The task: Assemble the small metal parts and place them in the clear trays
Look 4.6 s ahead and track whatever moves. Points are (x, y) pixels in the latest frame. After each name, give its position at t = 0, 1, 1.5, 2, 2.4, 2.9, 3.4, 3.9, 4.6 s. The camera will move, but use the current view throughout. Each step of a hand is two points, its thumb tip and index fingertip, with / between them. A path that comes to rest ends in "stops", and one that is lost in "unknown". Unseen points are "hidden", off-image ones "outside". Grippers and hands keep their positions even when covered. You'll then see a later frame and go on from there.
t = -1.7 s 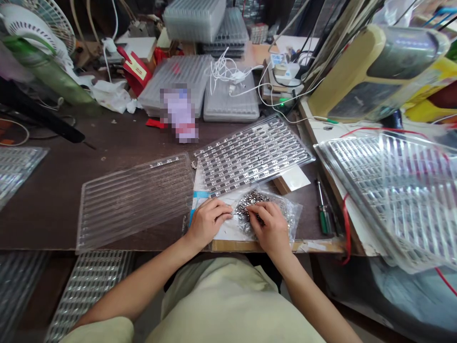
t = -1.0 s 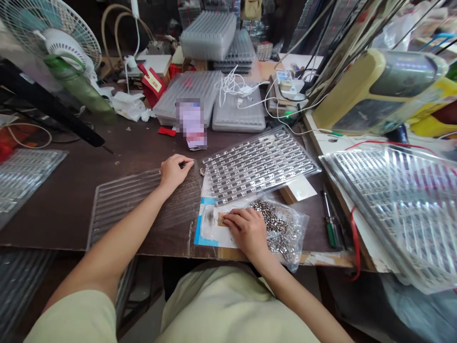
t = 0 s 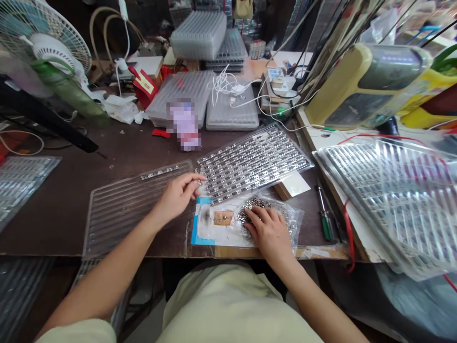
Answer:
small silver metal clasp: (200, 182) (225, 218) (211, 211) (234, 217) (234, 218) (172, 168) stops
small silver metal clasp: hidden hidden hidden hidden hidden hidden (201, 159) (213, 214) (224, 218)
left hand: (199, 180)/(204, 176) (223, 217)/(226, 214) (217, 211)/(220, 207) (233, 219)/(236, 215) (232, 218)/(236, 215) (180, 164)/(181, 163) (202, 157)/(200, 158) (217, 216)/(220, 211) (226, 218)/(230, 214)
right hand: (246, 219)/(245, 211) (241, 216)/(238, 215) (234, 218)/(234, 207) (249, 216)/(246, 216) (250, 216)/(245, 214) (225, 217)/(225, 218) (236, 216)/(235, 205) (249, 216)/(248, 217) (245, 215)/(239, 211)

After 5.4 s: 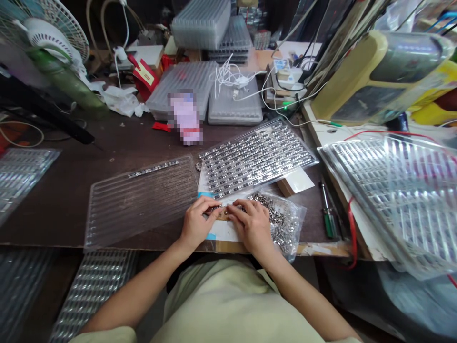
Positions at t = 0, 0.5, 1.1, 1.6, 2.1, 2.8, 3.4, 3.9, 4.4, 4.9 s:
small silver metal clasp: (214, 208) (236, 213) (235, 211) (172, 162) stops
small silver metal clasp: hidden hidden hidden hidden (198, 163) (200, 192) (201, 222) (223, 213) (230, 214) (213, 207)
left hand: (220, 208)/(222, 206) (236, 214)/(238, 211) (231, 209)/(233, 206) (182, 159)/(184, 158) (202, 170)/(201, 164) (204, 196)/(204, 189) (200, 222)/(204, 220) (225, 214)/(228, 210) (225, 213)/(228, 211) (218, 207)/(220, 204)
right hand: (234, 213)/(230, 204) (252, 212)/(250, 209) (248, 212)/(244, 211) (224, 212)/(222, 211) (252, 215)/(252, 211) (252, 212)/(251, 209) (255, 213)/(248, 210) (251, 213)/(244, 209) (239, 213)/(239, 212) (227, 213)/(225, 206)

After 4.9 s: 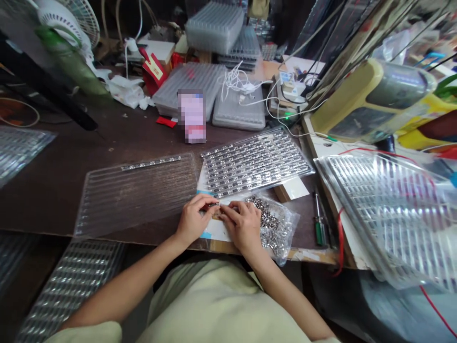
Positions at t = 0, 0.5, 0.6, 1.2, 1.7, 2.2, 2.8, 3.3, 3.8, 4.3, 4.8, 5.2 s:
small silver metal clasp: (213, 205) (234, 212) (234, 213) (235, 215) (176, 158) (178, 158) (181, 157) (181, 157) (181, 157) (181, 157) (181, 157) hidden
small silver metal clasp: hidden hidden hidden hidden hidden (204, 152) (217, 210) (224, 213) (213, 204) (234, 212) (234, 215) (196, 159)
left hand: (217, 206)/(219, 203) (231, 212)/(234, 209) (233, 215)/(236, 212) (230, 211)/(234, 210) (185, 155)/(187, 154) (207, 152)/(205, 153) (218, 212)/(220, 209) (225, 214)/(227, 211) (217, 206)/(219, 204) (232, 213)/(234, 210) (233, 217)/(235, 214) (199, 162)/(199, 160)
right hand: (225, 213)/(223, 205) (245, 216)/(241, 213) (247, 215)/(243, 211) (250, 215)/(242, 211) (223, 212)/(222, 211) (247, 217)/(247, 208) (255, 214)/(247, 207) (248, 216)/(243, 213) (221, 211)/(220, 209) (246, 214)/(245, 212) (250, 214)/(246, 209) (245, 215)/(240, 211)

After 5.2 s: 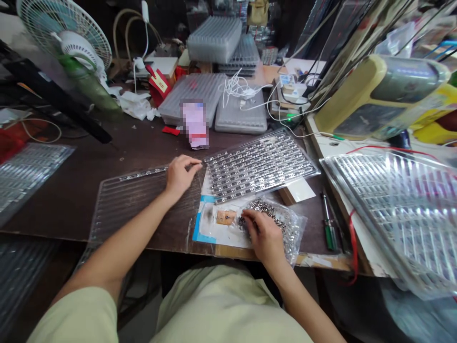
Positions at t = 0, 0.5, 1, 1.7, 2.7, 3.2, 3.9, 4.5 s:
small silver metal clasp: (199, 165) (182, 163) (182, 164) (181, 165) (181, 165) (181, 165) hidden hidden
small silver metal clasp: hidden hidden (206, 162) (229, 218) (216, 211) (237, 217) (201, 166) (193, 165)
left hand: (202, 168)/(202, 166) (191, 161)/(193, 160) (205, 164)/(208, 161) (229, 219)/(230, 215) (222, 212)/(223, 210) (236, 220)/(238, 217) (204, 169)/(204, 168) (210, 157)/(209, 158)
right hand: (248, 219)/(243, 215) (226, 216)/(225, 216) (249, 221)/(250, 209) (255, 215)/(250, 210) (239, 217)/(240, 207) (253, 216)/(251, 214) (230, 217)/(230, 217) (226, 217)/(223, 214)

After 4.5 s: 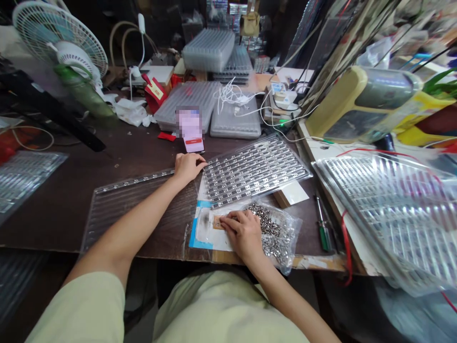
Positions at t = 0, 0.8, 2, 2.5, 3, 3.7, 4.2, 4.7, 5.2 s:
small silver metal clasp: (190, 170) (179, 170) (179, 170) (179, 170) (179, 170) hidden hidden hidden hidden
small silver metal clasp: (204, 163) (219, 218) (213, 214) (232, 219) (234, 221) (178, 168) (181, 168) stops
small silver metal clasp: hidden hidden hidden hidden hidden hidden (206, 161) (216, 218) (226, 222)
left hand: (206, 162)/(205, 162) (219, 220)/(221, 217) (218, 216)/(219, 214) (230, 220)/(232, 216) (233, 225)/(235, 223) (187, 166)/(188, 165) (206, 162)/(204, 161) (218, 221)/(221, 217) (225, 222)/(228, 220)
right hand: (223, 220)/(219, 218) (239, 225)/(239, 228) (233, 220)/(233, 214) (240, 223)/(241, 225) (245, 223)/(239, 222) (222, 221)/(221, 219) (244, 223)/(244, 216) (245, 220)/(241, 217) (247, 221)/(240, 218)

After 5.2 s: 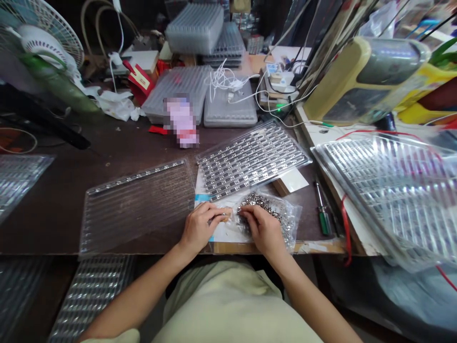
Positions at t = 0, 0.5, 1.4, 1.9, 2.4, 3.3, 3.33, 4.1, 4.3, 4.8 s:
small silver metal clasp: (225, 215) (210, 207) (232, 214) (189, 172) (184, 169) (175, 165) stops
small silver metal clasp: hidden hidden hidden hidden (191, 162) (219, 214) (220, 214) (210, 206) (211, 207) (234, 215)
left hand: (224, 215)/(227, 212) (214, 208)/(216, 205) (231, 216)/(234, 213) (193, 176)/(194, 174) (187, 163)/(189, 163) (221, 215)/(222, 212) (222, 215)/(223, 212) (216, 208)/(216, 206) (214, 208)/(216, 206) (234, 217)/(235, 213)
right hand: (246, 212)/(239, 210) (222, 214)/(220, 210) (247, 211)/(243, 208) (227, 217)/(229, 218) (224, 215)/(222, 210) (247, 211)/(242, 206) (247, 212)/(242, 207) (222, 213)/(222, 212) (224, 214)/(224, 208) (244, 211)/(244, 211)

